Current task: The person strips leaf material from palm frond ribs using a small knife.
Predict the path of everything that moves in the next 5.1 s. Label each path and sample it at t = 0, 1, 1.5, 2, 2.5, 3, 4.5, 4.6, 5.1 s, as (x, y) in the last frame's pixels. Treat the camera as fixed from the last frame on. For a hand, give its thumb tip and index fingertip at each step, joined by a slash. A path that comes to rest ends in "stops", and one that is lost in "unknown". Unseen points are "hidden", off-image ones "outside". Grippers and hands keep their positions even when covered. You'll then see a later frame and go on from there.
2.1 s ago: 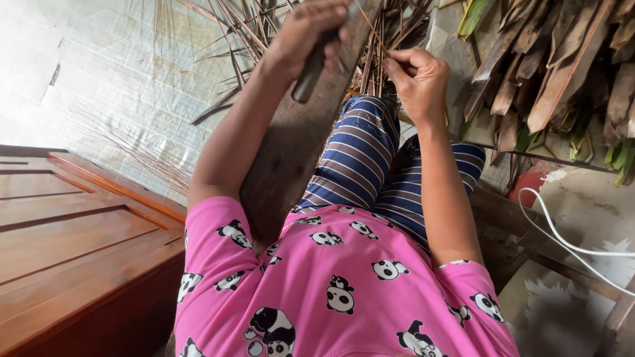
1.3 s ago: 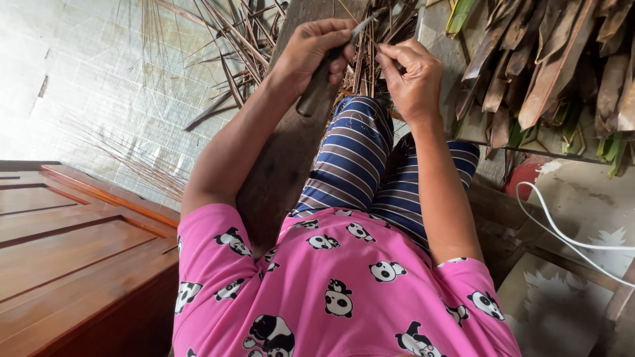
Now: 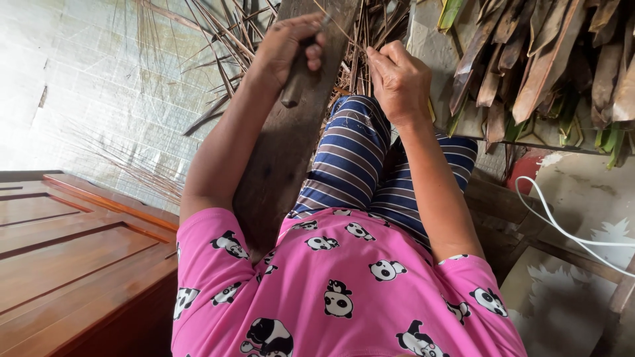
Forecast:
small knife with dark handle: (305, 57) (302, 48) (336, 67) (337, 70) (303, 52) (327, 70) (287, 36) (298, 50) (321, 54)
thin brown palm rib: (335, 24) (346, 27) (359, 19) (353, 22) (347, 23) (346, 24) (352, 26) stops
left hand: (311, 21)/(324, 14) (308, 12)/(316, 5) (349, 42)/(365, 24) (349, 46)/(361, 37) (307, 11)/(316, 5) (338, 43)/(349, 35) (279, 0)/(287, 5) (296, 8)/(306, 8) (330, 25)/(340, 15)

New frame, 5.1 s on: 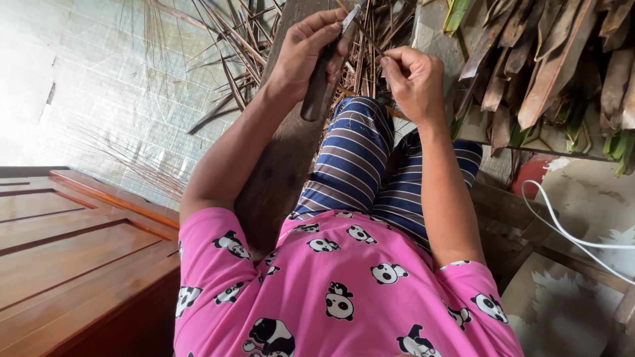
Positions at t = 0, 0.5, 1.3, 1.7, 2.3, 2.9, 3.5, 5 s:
small knife with dark handle: (326, 56) (349, 80) (332, 70) (341, 70) (351, 84) (344, 71) (324, 56) (345, 76)
thin brown palm rib: (359, 27) (358, 27) (362, 25) (357, 25) (354, 26) (347, 22) (346, 24) (358, 24)
left hand: (337, 27)/(347, 16) (362, 59)/(372, 55) (347, 40)/(358, 29) (354, 44)/(365, 41) (365, 57)/(375, 54) (353, 47)/(362, 43) (327, 23)/(336, 17) (362, 51)/(372, 47)

